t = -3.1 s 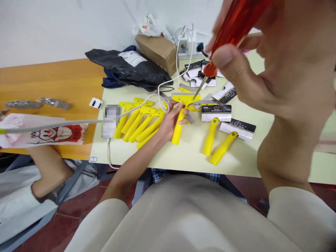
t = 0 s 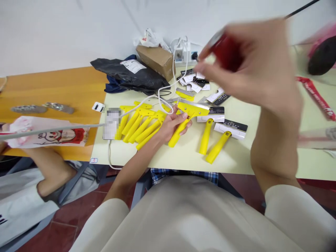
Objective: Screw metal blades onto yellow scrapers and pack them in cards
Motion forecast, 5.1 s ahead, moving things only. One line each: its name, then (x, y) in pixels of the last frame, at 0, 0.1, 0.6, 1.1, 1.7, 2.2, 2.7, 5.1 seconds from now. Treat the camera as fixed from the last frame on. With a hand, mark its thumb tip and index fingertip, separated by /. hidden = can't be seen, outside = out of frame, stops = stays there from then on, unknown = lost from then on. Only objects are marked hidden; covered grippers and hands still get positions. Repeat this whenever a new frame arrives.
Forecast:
red-handled screwdriver: (226, 53) (198, 83) (188, 94) (187, 95) (187, 97) (223, 91) (232, 103) (226, 32)
yellow scraper: (184, 122) (183, 124) (179, 124) (179, 124) (181, 125) (156, 106) (161, 126) (186, 53)
black and white packaging card: hidden hidden hidden hidden hidden hidden (222, 98) (198, 47)
left hand: (188, 114)/(182, 110) (187, 115)/(182, 110) (185, 113)/(179, 109) (184, 113)/(177, 105) (184, 114)/(176, 110) (148, 102)/(144, 90) (160, 132)/(171, 128) (189, 77)/(189, 30)
right hand: (191, 78)/(210, 83) (187, 93)/(206, 91) (186, 104)/(197, 98) (186, 105)/(196, 99) (191, 104)/(196, 102) (210, 93)/(213, 99) (233, 107)/(226, 104) (184, 52)/(216, 59)

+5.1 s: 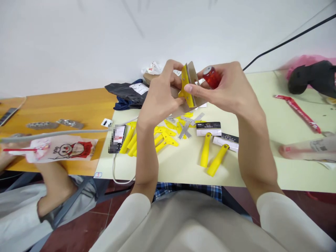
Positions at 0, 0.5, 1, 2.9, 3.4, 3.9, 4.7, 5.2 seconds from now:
red-handled screwdriver: (212, 77) (230, 72) (236, 66) (197, 108) (213, 95) (219, 88) (189, 115) (197, 102)
yellow scraper: (185, 89) (193, 90) (186, 104) (196, 138) (211, 142) (220, 150) stops
yellow scraper: hidden hidden hidden (157, 149) (157, 149) (161, 145) (187, 139) (181, 135)
black and white packaging card: (194, 83) (190, 78) (195, 80) (204, 126) (213, 131) stops
yellow scraper in card: (207, 143) (207, 143) (207, 143) (207, 143) (217, 148) (227, 151) stops
yellow scraper in card: (222, 153) (222, 153) (222, 153) (222, 153) (228, 158) (233, 165) stops
left hand: (188, 102)/(187, 72) (183, 117)/(180, 54) (196, 93)/(189, 80) (197, 144)/(193, 135) (216, 158)/(212, 139) (172, 145)/(168, 140) (192, 128)/(192, 130) (186, 123)/(185, 122)
right hand: (184, 88)/(207, 91) (206, 85)/(207, 81) (202, 80)/(207, 76) (200, 118)/(203, 115) (207, 108)/(217, 106) (201, 109)/(206, 105) (196, 122)/(192, 118) (195, 108)/(196, 109)

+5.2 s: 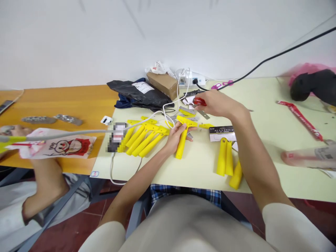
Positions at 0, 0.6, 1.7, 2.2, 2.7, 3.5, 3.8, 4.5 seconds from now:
red-handled screwdriver: (200, 102) (190, 111) (200, 116) (202, 105) (197, 100) (191, 112) (191, 113) (190, 115)
metal scraper blade: (203, 113) (192, 124) (183, 121) (185, 121) (185, 121) (184, 120) hidden hidden
yellow clamp plate: (206, 126) (206, 126) (206, 126) (205, 116) (182, 112) (181, 121) (183, 122) (184, 124)
left hand: (188, 123)/(187, 122) (193, 128)/(191, 127) (187, 120)/(183, 124) (186, 120)/(182, 125) (185, 120)/(182, 124) (185, 121)/(183, 123) (186, 122)/(185, 124) (187, 124)/(184, 125)
right hand: (197, 108)/(198, 109) (189, 117)/(193, 116) (204, 126)/(203, 119) (203, 112)/(205, 111) (190, 109)/(194, 108) (188, 121)/(194, 119) (189, 122)/(195, 118) (190, 123)/(196, 119)

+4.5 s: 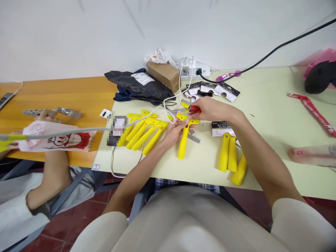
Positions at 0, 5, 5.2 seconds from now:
red-handled screwdriver: (194, 110) (215, 104) (214, 101)
yellow scraper: (184, 137) (203, 126) (201, 124)
yellow clamp plate: (187, 119) (212, 116) (209, 115)
left hand: (191, 119)/(187, 120) (213, 140)/(203, 122) (209, 130)/(204, 111)
right hand: (193, 118)/(200, 114) (210, 112)/(219, 111) (205, 112)/(225, 106)

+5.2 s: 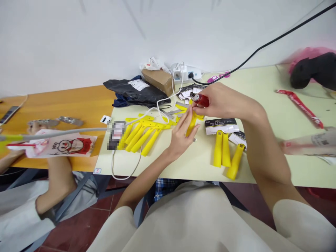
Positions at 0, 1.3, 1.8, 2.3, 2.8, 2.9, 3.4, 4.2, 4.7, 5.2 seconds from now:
red-handled screwdriver: (201, 101) (197, 104) (199, 106) (199, 106) (199, 106) (200, 107) (197, 106) (196, 118) (197, 115) (192, 103)
yellow scraper: (191, 122) (186, 132) (187, 132) (187, 132) (187, 132) (187, 133) (185, 132) (173, 125) stops
yellow clamp plate: (195, 113) (192, 117) (193, 118) (193, 118) (195, 118) (195, 119) (192, 117) (176, 110) stops
left hand: (200, 127)/(194, 111) (191, 120)/(188, 118) (192, 121)/(188, 118) (191, 122)/(188, 120) (192, 122)/(191, 122) (192, 122)/(192, 122) (191, 120)/(188, 119) (176, 113)/(173, 115) stops
right hand: (194, 111)/(210, 105) (198, 112)/(202, 109) (203, 113)/(205, 110) (202, 112)/(204, 110) (200, 113)/(205, 111) (200, 114)/(205, 111) (200, 111)/(204, 110) (199, 124)/(200, 121) (199, 120)/(201, 119) (190, 108)/(187, 110)

